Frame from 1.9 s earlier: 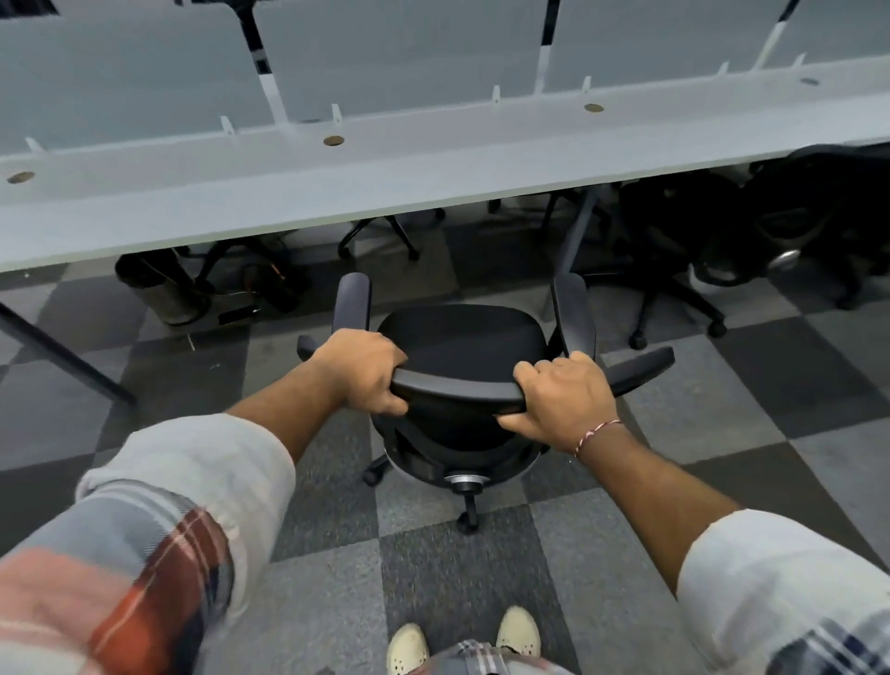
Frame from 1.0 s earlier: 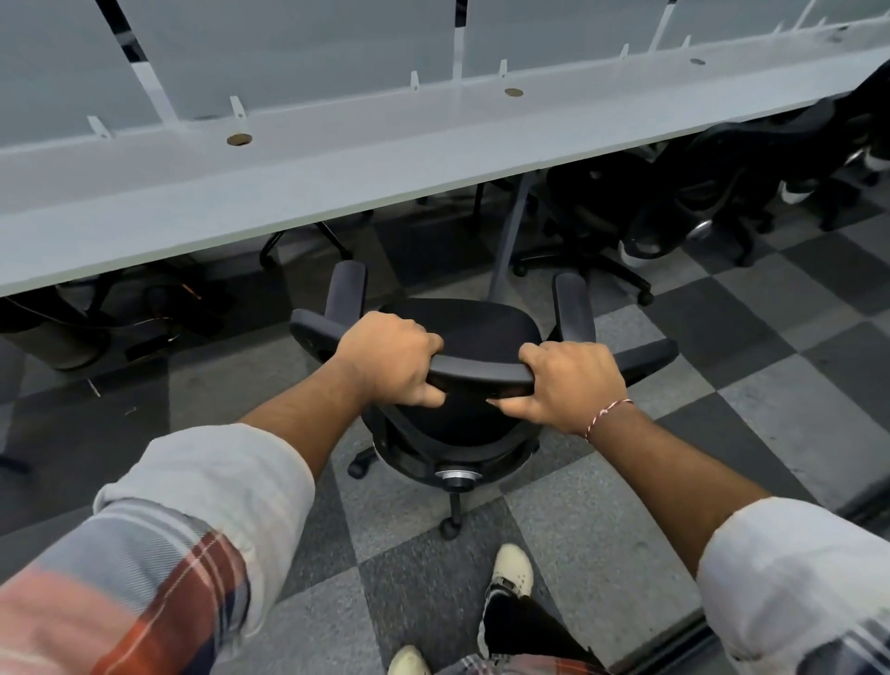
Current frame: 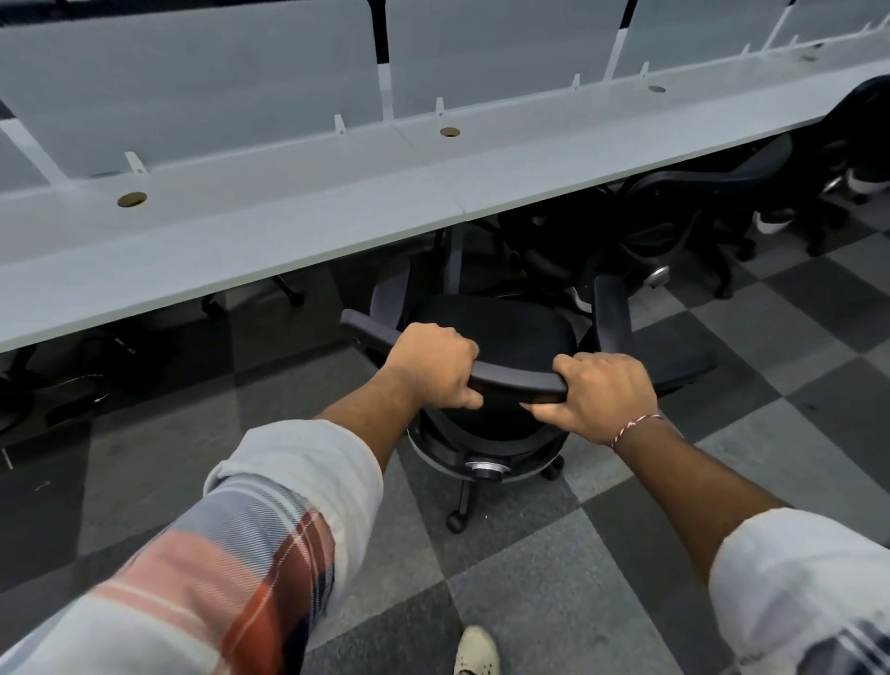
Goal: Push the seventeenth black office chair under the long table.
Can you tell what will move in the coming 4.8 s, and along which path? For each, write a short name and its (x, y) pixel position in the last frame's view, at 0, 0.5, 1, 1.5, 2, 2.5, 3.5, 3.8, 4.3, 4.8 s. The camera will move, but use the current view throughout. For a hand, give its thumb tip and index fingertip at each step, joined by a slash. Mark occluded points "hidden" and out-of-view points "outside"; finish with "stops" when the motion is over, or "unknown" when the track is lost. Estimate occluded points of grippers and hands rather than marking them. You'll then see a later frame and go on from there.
black mesh-back office chair: (498, 387) (499, 418) (427, 515) (405, 572) (452, 500) (442, 427) (308, 291) (305, 300) (321, 307) (321, 307)
left hand: (478, 389)/(454, 369) (472, 426)/(444, 412) (404, 532)/(366, 522) (386, 613)/(338, 606) (450, 531)/(410, 521) (438, 442)/(402, 439) (276, 275)/(252, 261) (282, 281)/(249, 251) (317, 361)/(272, 308) (287, 500)/(227, 471)
right hand: (527, 410)/(572, 388) (518, 438)/(562, 415) (461, 537)/(510, 504) (461, 607)/(512, 566) (513, 513)/(552, 471) (488, 428)/(514, 390) (312, 269)/(332, 241) (311, 270)/(331, 239) (339, 355)/(317, 290) (297, 476)/(253, 420)

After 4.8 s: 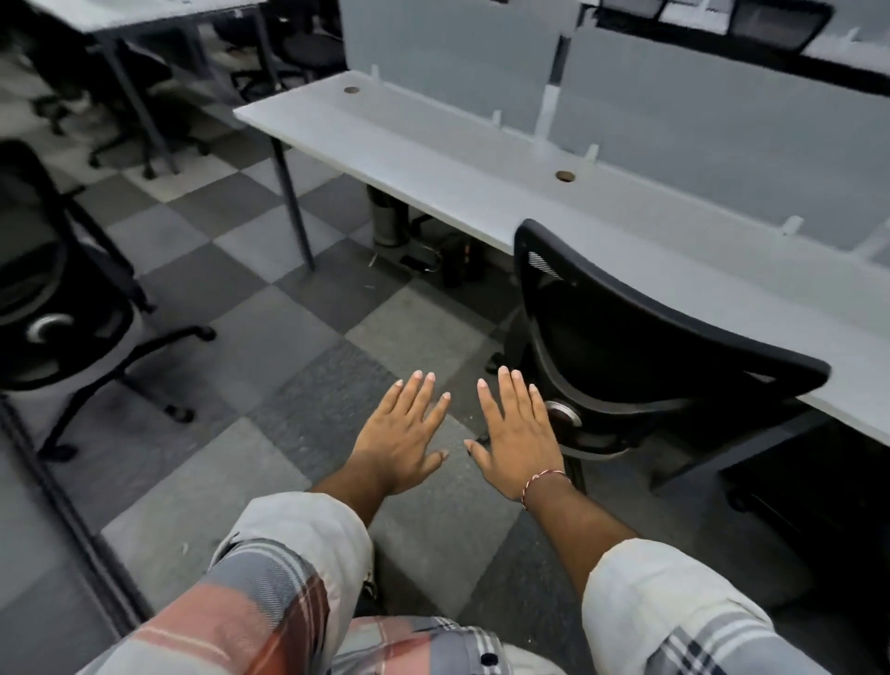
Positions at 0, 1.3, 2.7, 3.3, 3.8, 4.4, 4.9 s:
black mesh-back office chair: (56, 299) (56, 299) (64, 321) (119, 322) (195, 310) (262, 297) (293, 282)
left hand: (447, 447)/(441, 390) outside outside outside outside (58, 206)/(68, 197) (121, 180)/(120, 164)
right hand: (467, 441)/(485, 380) (9, 349)/outside outside outside (54, 234)/(64, 208) (89, 214)/(104, 195) (127, 185)/(148, 175)

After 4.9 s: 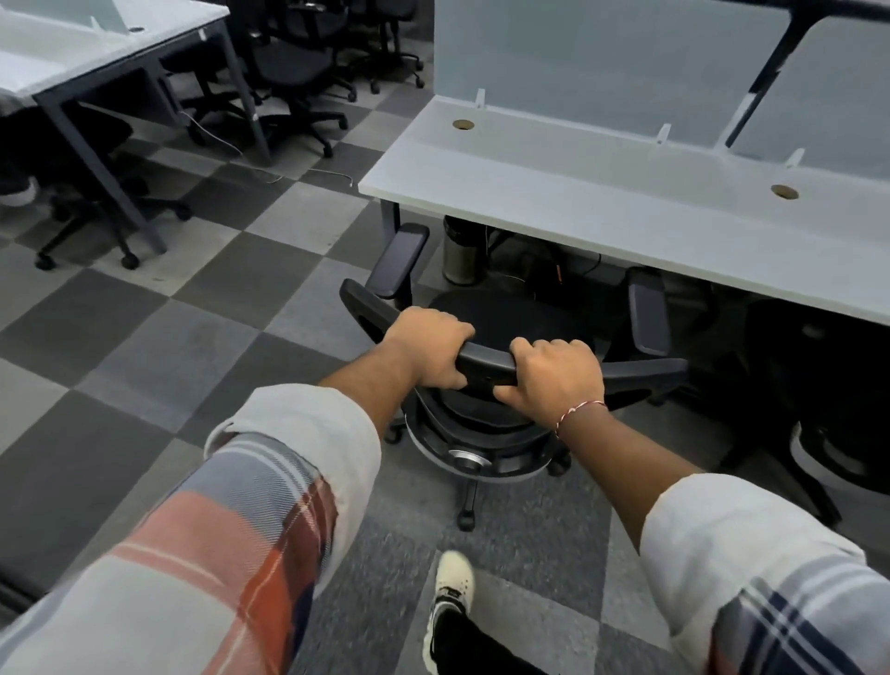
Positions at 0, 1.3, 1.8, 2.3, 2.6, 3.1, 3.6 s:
black mesh-back office chair: (487, 383) (396, 314) (301, 368) (362, 316) (440, 267) (514, 230) (507, 241)
left hand: (465, 376)/(456, 351) (400, 325)/(393, 307) (317, 367)/(339, 334) (376, 325)/(371, 300) (444, 286)/(434, 264) (510, 243)/(499, 226) (512, 254)/(504, 220)
right hand: (492, 384)/(520, 362) (418, 333)/(442, 320) (349, 398)/(394, 388) (419, 356)/(458, 350) (492, 310)/(522, 302) (560, 261)/(584, 247) (552, 273)/(584, 239)

